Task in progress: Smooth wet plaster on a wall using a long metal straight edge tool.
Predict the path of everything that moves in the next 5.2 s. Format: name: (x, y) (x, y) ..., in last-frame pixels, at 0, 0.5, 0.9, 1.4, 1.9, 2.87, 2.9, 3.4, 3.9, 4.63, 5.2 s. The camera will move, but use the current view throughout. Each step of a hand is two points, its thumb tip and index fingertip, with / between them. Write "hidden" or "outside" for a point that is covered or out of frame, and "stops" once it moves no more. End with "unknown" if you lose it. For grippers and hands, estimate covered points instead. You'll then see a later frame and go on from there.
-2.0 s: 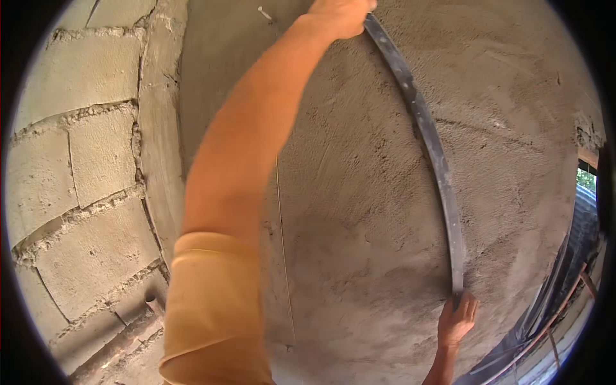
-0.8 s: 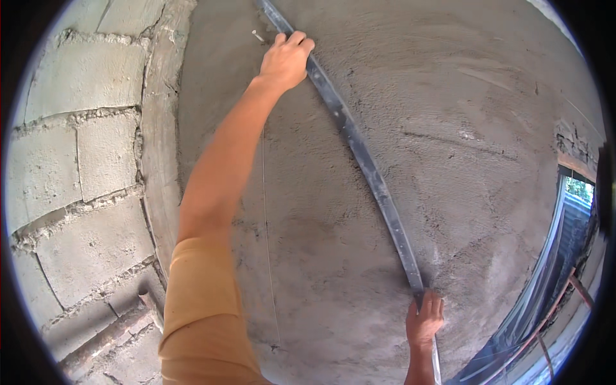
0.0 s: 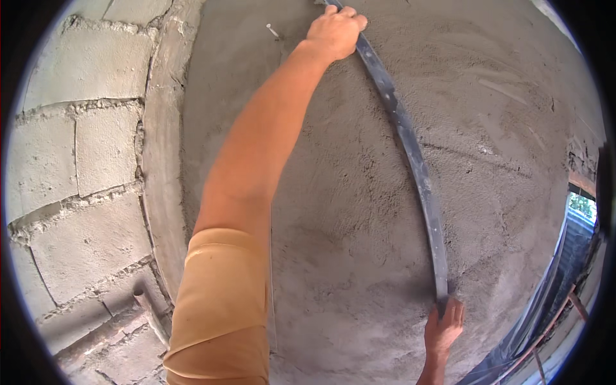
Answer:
long metal straight edge: (415, 159) (375, 171) (465, 176) (405, 161) (405, 163) (415, 166) (412, 169) (498, 189) (479, 175) (431, 168) (413, 144)
left hand: (344, 40)/(358, 28) (302, 58)/(318, 41) (420, 57)/(434, 49) (337, 48)/(350, 31) (327, 49)/(342, 40) (340, 60)/(352, 44) (335, 63)/(347, 47) (469, 70)/(480, 63) (445, 64)/(460, 57) (374, 65)/(388, 53) (348, 48)/(359, 32)
right hand: (437, 309)/(450, 297) (420, 311)/(431, 298) (456, 328)/(467, 321) (435, 312)/(448, 300) (442, 311)/(453, 298) (455, 312)/(465, 300) (452, 313)/(463, 301) (473, 333)/(484, 326) (460, 328)/(472, 320) (449, 320)/(460, 311) (450, 302)/(461, 288)

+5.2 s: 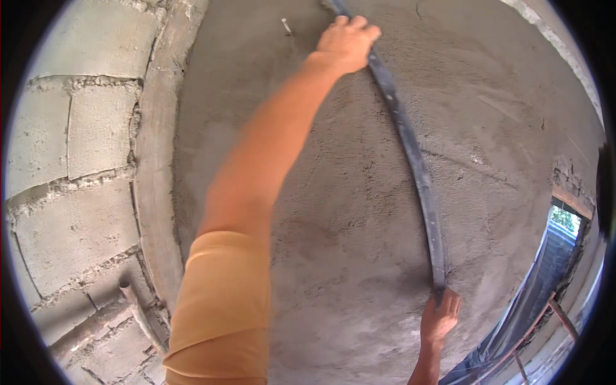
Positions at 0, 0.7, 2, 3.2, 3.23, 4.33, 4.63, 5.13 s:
long metal straight edge: (412, 149) (418, 157) (428, 168) (437, 158) (438, 157) (398, 139) (459, 153) (452, 140)
left hand: (359, 51)/(371, 37) (351, 55)/(365, 40) (367, 78)/(374, 64) (359, 49)/(365, 35) (360, 48)/(365, 33) (323, 36)/(328, 21) (397, 53)/(401, 39) (374, 39)/(380, 23)
right hand: (436, 301)/(448, 287) (454, 298)/(463, 285) (459, 300)/(470, 287) (470, 282)/(479, 269) (471, 280)/(480, 266) (453, 261)/(463, 246) (482, 280)/(491, 267) (486, 262)/(496, 248)

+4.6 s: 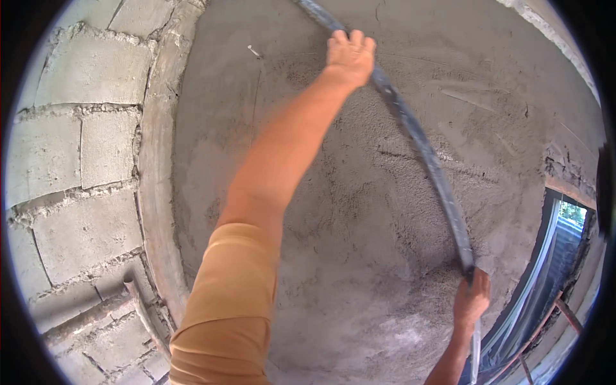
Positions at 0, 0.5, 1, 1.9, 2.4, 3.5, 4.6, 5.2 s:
long metal straight edge: (425, 151) (415, 138) (407, 151) (393, 170) (351, 135) (412, 149) (422, 88) (446, 99)
left hand: (358, 60)/(362, 46) (335, 50)/(340, 33) (338, 72)/(341, 58) (324, 99)/(332, 86) (286, 61)/(291, 45) (343, 79)/(347, 62) (332, 32)/(334, 23) (361, 41)/(366, 26)
right hand: (467, 281)/(475, 267) (469, 262)/(478, 247) (463, 267)/(471, 253) (451, 290)/(460, 275) (423, 255)/(430, 237) (470, 253)/(477, 238) (496, 174)/(500, 154) (512, 190)/(518, 173)

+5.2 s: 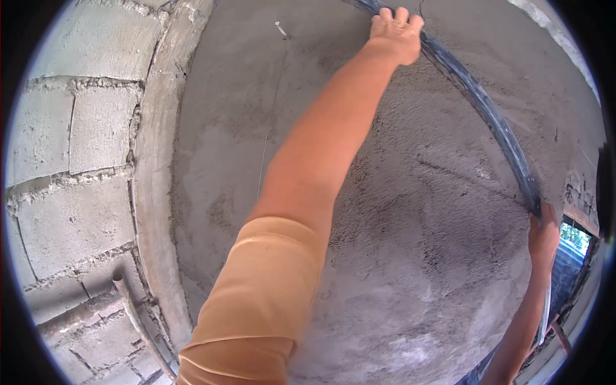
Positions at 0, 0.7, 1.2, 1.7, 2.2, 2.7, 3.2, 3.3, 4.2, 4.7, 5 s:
long metal straight edge: (487, 112) (480, 111) (444, 178) (400, 125) (410, 167) (419, 179) (421, 176) (443, 187) (307, 242) (300, 220) (285, 197)
left hand: (403, 36)/(409, 21) (382, 25)/(381, 14) (363, 87)/(376, 72) (316, 43)/(325, 30) (334, 81)/(341, 68) (347, 93)/(353, 76) (356, 91)/(363, 70) (371, 90)/(382, 71) (286, 159)/(261, 146) (268, 105)/(244, 80) (254, 66)/(234, 46)
right hand: (536, 215)/(543, 197) (529, 221)/(537, 204) (485, 292)/(494, 278) (459, 250)/(467, 236) (456, 291)/(466, 276) (460, 296)/(470, 284) (459, 297)/(469, 285) (462, 312)/(474, 301) (346, 357)/(356, 350) (335, 337)/(345, 328) (321, 321)/(333, 309)

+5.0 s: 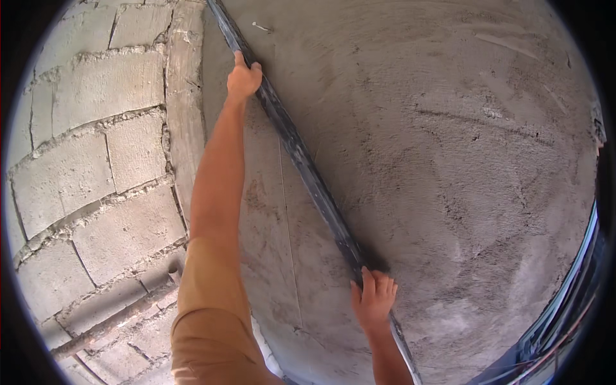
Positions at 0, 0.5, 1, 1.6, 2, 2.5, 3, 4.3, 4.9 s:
long metal straight edge: (307, 170) (327, 219) (305, 186) (299, 177) (312, 187) (313, 181) (324, 201) (314, 212) (315, 213)
left hand: (258, 64)/(235, 52) (287, 132)/(259, 114) (255, 76)/(232, 63) (252, 69)/(230, 56) (263, 78)/(240, 64) (264, 73)/(240, 59) (279, 103)/(252, 85) (268, 113)/(242, 97) (266, 113)/(241, 97)
right hand: (358, 287)/(368, 273) (382, 347)/(391, 340) (368, 318)/(375, 310) (366, 313)/(373, 305) (374, 323)/(382, 317) (376, 320)/(383, 313) (380, 335)/(391, 322) (376, 336)/(383, 326) (378, 340)/(387, 329)

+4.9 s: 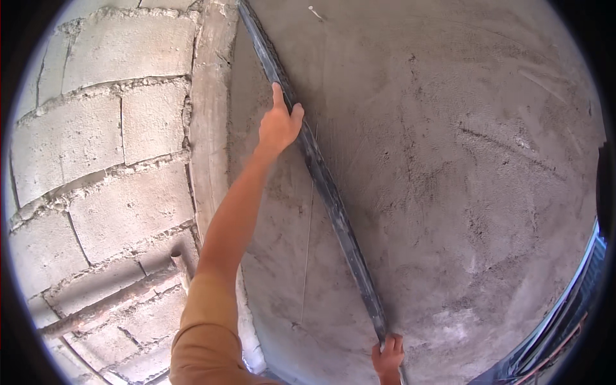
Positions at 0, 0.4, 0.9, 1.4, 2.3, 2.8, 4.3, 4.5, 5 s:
long metal straight edge: (337, 212) (358, 178) (362, 154) (360, 167) (408, 188) (405, 134) (404, 168) (386, 202) (412, 123)
left hand: (297, 102)/(271, 81) (315, 59)/(288, 40) (316, 38)/(287, 23) (309, 53)/(281, 38) (352, 90)/(319, 62) (317, 61)/(310, 31) (327, 100)/(314, 66) (327, 158)/(314, 123) (333, 48)/(321, 19)
right hand: (378, 343)/(387, 333) (391, 326)/(403, 313) (402, 304)/(413, 283) (406, 310)/(417, 289) (454, 319)/(468, 305) (483, 288)/(495, 275) (479, 313)/(491, 302) (474, 331)/(482, 324) (479, 291)/(491, 278)

